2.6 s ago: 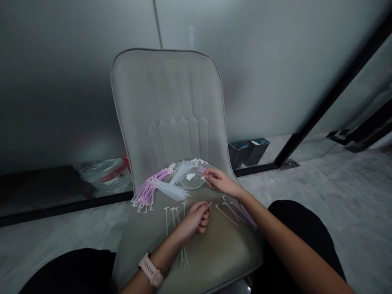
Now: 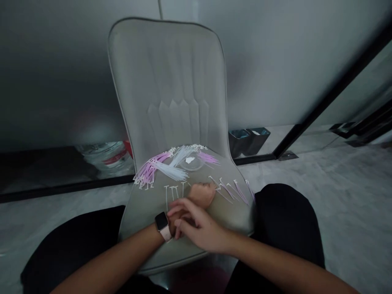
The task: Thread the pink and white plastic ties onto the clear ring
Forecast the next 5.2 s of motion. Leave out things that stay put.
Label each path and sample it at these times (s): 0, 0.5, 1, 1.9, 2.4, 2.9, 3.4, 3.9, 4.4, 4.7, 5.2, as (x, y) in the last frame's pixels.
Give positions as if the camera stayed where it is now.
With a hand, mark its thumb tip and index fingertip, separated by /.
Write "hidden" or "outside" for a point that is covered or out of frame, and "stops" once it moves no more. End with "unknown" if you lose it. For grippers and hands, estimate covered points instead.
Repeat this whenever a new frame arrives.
white plastic tie: (191, 186) (188, 186) (189, 187) (205, 180) (199, 194) (199, 205) (215, 130) (222, 132) (194, 151) (191, 148) (192, 154)
left hand: (185, 218)/(188, 220) (193, 232)/(201, 215) (190, 218)/(197, 210) (212, 177)/(209, 188) (207, 176)/(204, 189) (209, 185)/(213, 187) (168, 128)/(165, 134) (171, 141)/(171, 147) (175, 149)/(171, 153) (176, 151)/(173, 155) (180, 146)/(180, 151)
right hand: (172, 226)/(169, 210) (178, 226)/(171, 209) (174, 232)/(168, 208) (228, 160)/(226, 161) (207, 171)/(202, 171) (205, 181)/(202, 185) (220, 122)/(219, 127) (229, 118)/(227, 126) (196, 156)/(195, 159) (193, 152)/(190, 155) (193, 154)/(192, 157)

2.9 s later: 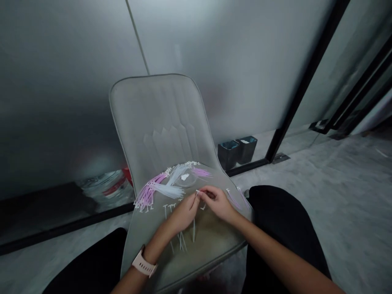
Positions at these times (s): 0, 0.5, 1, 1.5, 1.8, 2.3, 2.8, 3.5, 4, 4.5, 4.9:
white plastic tie: (195, 216) (200, 148) (207, 148) (187, 168) (184, 166) (186, 171) (185, 167) (188, 155) (186, 157) (191, 157) (188, 159)
left hand: (201, 196)/(206, 198) (160, 153)/(159, 158) (165, 162)/(166, 168) (169, 169)/(167, 173) (171, 171)/(169, 175) (173, 166)/(175, 170) (176, 166)/(179, 170) (181, 156)/(183, 163) stops
right hand: (197, 193)/(195, 197) (202, 140)/(203, 145) (211, 135)/(210, 142) (189, 172)/(189, 175) (186, 169)/(184, 172) (187, 171)/(186, 174) (184, 167)/(185, 171) (186, 147)/(185, 152) (185, 143)/(185, 147) (183, 148)/(185, 152) (182, 148)/(185, 153)

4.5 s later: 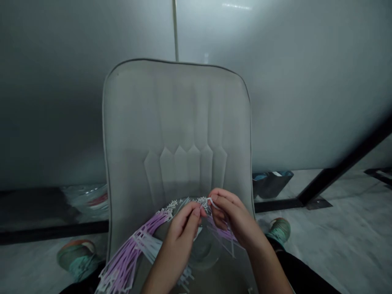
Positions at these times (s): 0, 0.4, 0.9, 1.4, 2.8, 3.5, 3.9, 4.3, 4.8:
white plastic tie: (225, 221) (219, 226) (216, 227) (214, 228) (208, 229) (209, 229) (209, 231) (209, 232) (206, 236)
left hand: (202, 207)/(204, 219) (201, 206)/(202, 220) (202, 206)/(202, 222) (199, 205)/(200, 223) (196, 208)/(202, 226) (198, 209)/(204, 226) (197, 209)/(200, 227) stops
right hand: (211, 195)/(212, 204) (210, 195)/(213, 206) (207, 197)/(208, 209) (202, 198)/(204, 210) (201, 203)/(199, 212) (202, 203)/(200, 214) (201, 202)/(199, 212) (199, 202)/(198, 211) (199, 203)/(196, 209)

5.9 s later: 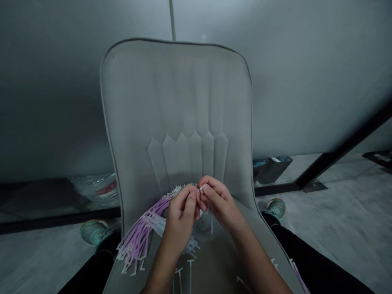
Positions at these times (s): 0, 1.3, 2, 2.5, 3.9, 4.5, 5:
white plastic tie: (211, 212) (210, 211) (209, 211) (207, 195) (207, 207) (204, 204) (205, 203)

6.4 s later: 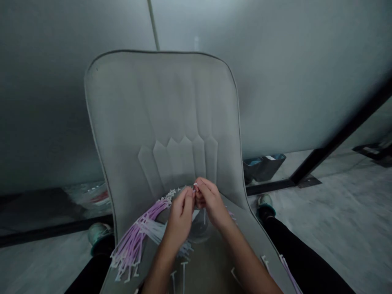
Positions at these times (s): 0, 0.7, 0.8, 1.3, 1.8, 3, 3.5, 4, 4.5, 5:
white plastic tie: (203, 206) (231, 198) (235, 220) outside outside (184, 256) (204, 183) (207, 183) (211, 190) (210, 200)
left hand: (193, 189)/(193, 203) (199, 205)/(202, 214) (215, 214)/(215, 219) (265, 259)/(259, 237) (236, 231)/(237, 237) unknown
right hand: (194, 180)/(200, 193) (219, 178)/(231, 196) (223, 201)/(233, 228) outside outside (179, 245)/(179, 276) (204, 180)/(209, 192) (208, 179)/(215, 190) (206, 184)/(216, 193) (205, 194)/(214, 204)

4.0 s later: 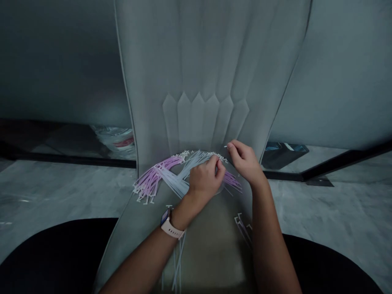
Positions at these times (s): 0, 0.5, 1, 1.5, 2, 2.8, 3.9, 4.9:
white plastic tie: (228, 148) (231, 154) (229, 162) (232, 168) (233, 172) (240, 176) (224, 170) (223, 168)
left hand: (219, 164)/(220, 169) (219, 163)/(223, 163) (220, 168)/(226, 169) (231, 177)/(234, 180) (234, 179)/(236, 183) (225, 172)/(230, 175) (214, 153)/(211, 166) (214, 152)/(212, 166)
right hand: (229, 144)/(234, 156) (229, 147)/(235, 158) (227, 155)/(232, 166) (229, 159)/(237, 172) (230, 161)/(238, 173) (230, 158)/(234, 170) (219, 147)/(220, 160) (219, 147)/(221, 160)

